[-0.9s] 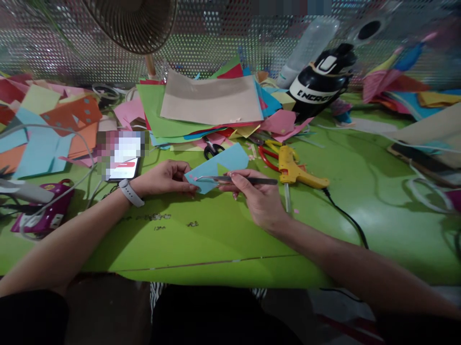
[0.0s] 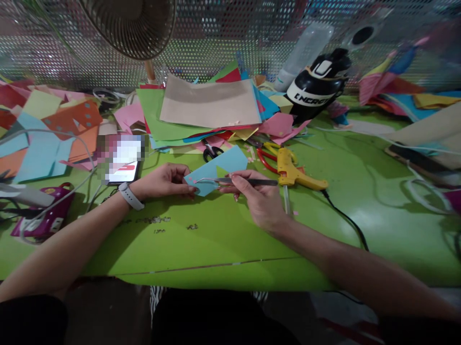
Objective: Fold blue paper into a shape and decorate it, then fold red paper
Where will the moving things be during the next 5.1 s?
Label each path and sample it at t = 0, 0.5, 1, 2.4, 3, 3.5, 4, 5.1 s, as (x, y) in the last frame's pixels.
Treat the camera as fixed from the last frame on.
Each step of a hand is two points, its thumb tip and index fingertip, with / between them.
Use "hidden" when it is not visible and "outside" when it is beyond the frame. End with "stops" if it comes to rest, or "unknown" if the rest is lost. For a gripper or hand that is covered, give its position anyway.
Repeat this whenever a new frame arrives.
metal tweezers: (240, 181) (246, 178) (274, 180) (257, 217) stops
yellow hot glue gun: (292, 172) (292, 172) (292, 172) (292, 172) (292, 166) (291, 169) hidden (221, 196)
left hand: (196, 193)/(193, 188) (200, 184)/(189, 187) (196, 184)/(186, 187) (193, 165)/(186, 162) (196, 180)/(183, 182) (191, 193)/(185, 187) (189, 196)/(186, 187) (188, 197)/(187, 189)
right hand: (231, 178)/(229, 178) (237, 175)/(232, 174) (253, 181)/(247, 176) (300, 192)/(289, 167) (301, 187)/(294, 164) (297, 182)/(296, 170) unknown

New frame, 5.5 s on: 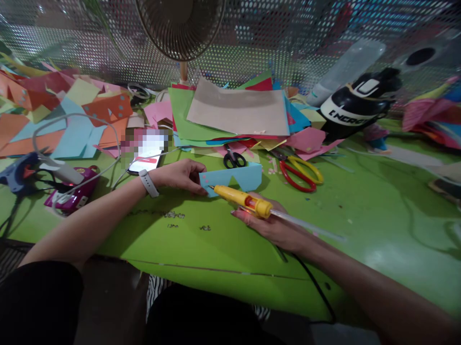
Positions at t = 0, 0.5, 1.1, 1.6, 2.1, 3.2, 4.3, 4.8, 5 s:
light blue paper sunglasses: (230, 175) (230, 175) (231, 175) (231, 174) (232, 168) (231, 167) stops
metal tweezers: (279, 252) (279, 252) (279, 252) (279, 252) (279, 252) (281, 211) (328, 159) (314, 159) (313, 159)
yellow hot glue gun: (246, 200) (245, 201) (247, 201) (256, 199) (316, 175) (315, 180) stops
left hand: (206, 197)/(205, 188) (207, 197)/(205, 188) (207, 197)/(205, 188) (206, 196)/(204, 186) (209, 190)/(204, 182) (210, 187)/(201, 178) (209, 187)/(204, 181) stops
right hand: (231, 214)/(242, 214) (233, 213)/(243, 215) (232, 213)/(245, 215) (241, 210)/(254, 213) (310, 187)/(311, 175) (282, 222)/(286, 223) (302, 156)/(295, 159) (298, 157)/(291, 159) (297, 156)/(290, 159)

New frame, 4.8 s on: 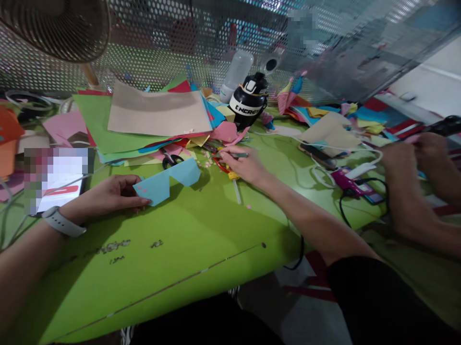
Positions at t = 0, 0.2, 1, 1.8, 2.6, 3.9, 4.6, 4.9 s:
light blue paper sunglasses: (168, 177) (167, 177) (167, 177) (167, 177) (167, 177) (168, 177) (172, 186) (172, 185)
metal tweezers: (228, 155) (228, 155) (228, 157) (228, 156) (229, 152) (233, 149) (186, 209) (191, 201)
left hand: (149, 205)/(146, 200) (150, 205)/(147, 200) (150, 205)/(147, 200) (150, 204)/(147, 199) (151, 204)/(147, 200) (151, 204)/(147, 200) (158, 214)/(157, 207) (157, 212)/(156, 206)
right hand: (221, 154)/(218, 157) (221, 153)/(218, 156) (220, 156)/(217, 160) (220, 155)/(217, 157) (219, 153)/(216, 155) (222, 146)/(220, 150) (189, 201)/(180, 200) (197, 188)/(192, 191)

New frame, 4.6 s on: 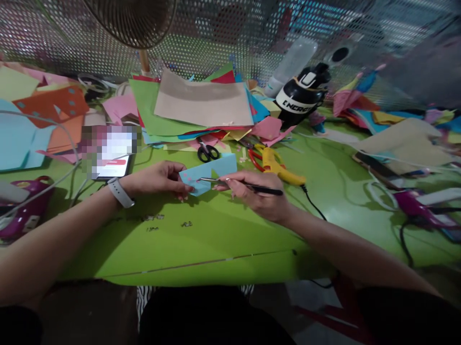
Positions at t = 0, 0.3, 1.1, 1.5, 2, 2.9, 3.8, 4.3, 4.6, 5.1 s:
light blue paper sunglasses: (209, 170) (210, 169) (208, 162) (208, 151) (210, 151) stops
metal tweezers: (243, 185) (251, 178) (246, 176) (243, 172) (243, 171) (248, 171) (243, 174) (245, 175) (242, 178) (242, 178)
left hand: (192, 193)/(191, 187) (192, 191)/(191, 186) (194, 185)/(191, 180) (196, 179)/(193, 173) (197, 181)/(193, 177) (197, 182)/(194, 178) (198, 182)/(194, 179) stops
right hand: (227, 185)/(218, 183) (238, 174)/(230, 177) (240, 170)/(232, 175) (243, 163)/(235, 169) (241, 164)/(234, 169) (246, 164)/(239, 169) (242, 169)/(234, 172) (245, 169)/(238, 172) (243, 172)/(235, 175) (243, 173)/(235, 176)

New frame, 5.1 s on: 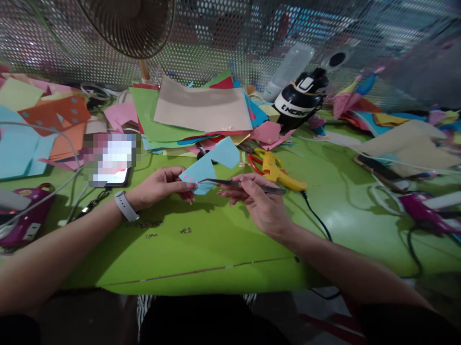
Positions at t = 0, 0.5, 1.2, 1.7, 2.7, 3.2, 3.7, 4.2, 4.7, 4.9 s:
light blue paper sunglasses: (209, 161) (206, 162) (209, 161) (210, 161) (212, 167) (213, 171) (216, 178) stops
left hand: (197, 189)/(194, 189) (197, 191)/(196, 191) (198, 194)/(197, 192) (199, 194)/(198, 193) (201, 198)/(200, 199) (200, 201)/(200, 199) (200, 205)/(201, 203) (201, 206)/(200, 204) (202, 204)/(198, 205) (199, 202)/(197, 203)

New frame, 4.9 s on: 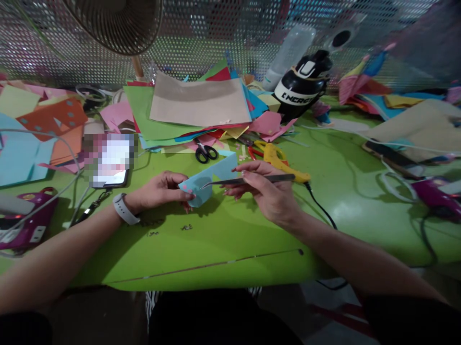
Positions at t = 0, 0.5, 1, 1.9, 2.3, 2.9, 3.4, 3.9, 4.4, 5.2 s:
light blue paper sunglasses: (209, 174) (208, 170) (207, 165) (207, 168) (208, 170) (200, 173) (201, 171) (213, 154) (201, 168) (190, 153)
metal tweezers: (248, 180) (260, 175) (278, 165) (271, 157) (267, 158) (261, 165) (257, 169) (272, 155) (254, 164) (220, 186)
left hand: (197, 200)/(195, 200) (197, 198)/(189, 198) (194, 194)/(183, 194) (189, 193)/(179, 193) (188, 182)/(174, 193) (178, 148)/(183, 160) (201, 162)/(198, 171) (190, 164)/(192, 155) (171, 187)/(166, 180) (168, 177)/(161, 169)
right hand: (240, 173)/(235, 172) (257, 167)/(252, 170) (275, 153)/(267, 158) (240, 165)/(239, 154) (239, 167)/(241, 155) (233, 174)/(233, 162) (232, 175)/(232, 164) (244, 157)/(245, 150) (233, 168)/(231, 160) (281, 172)/(274, 164)

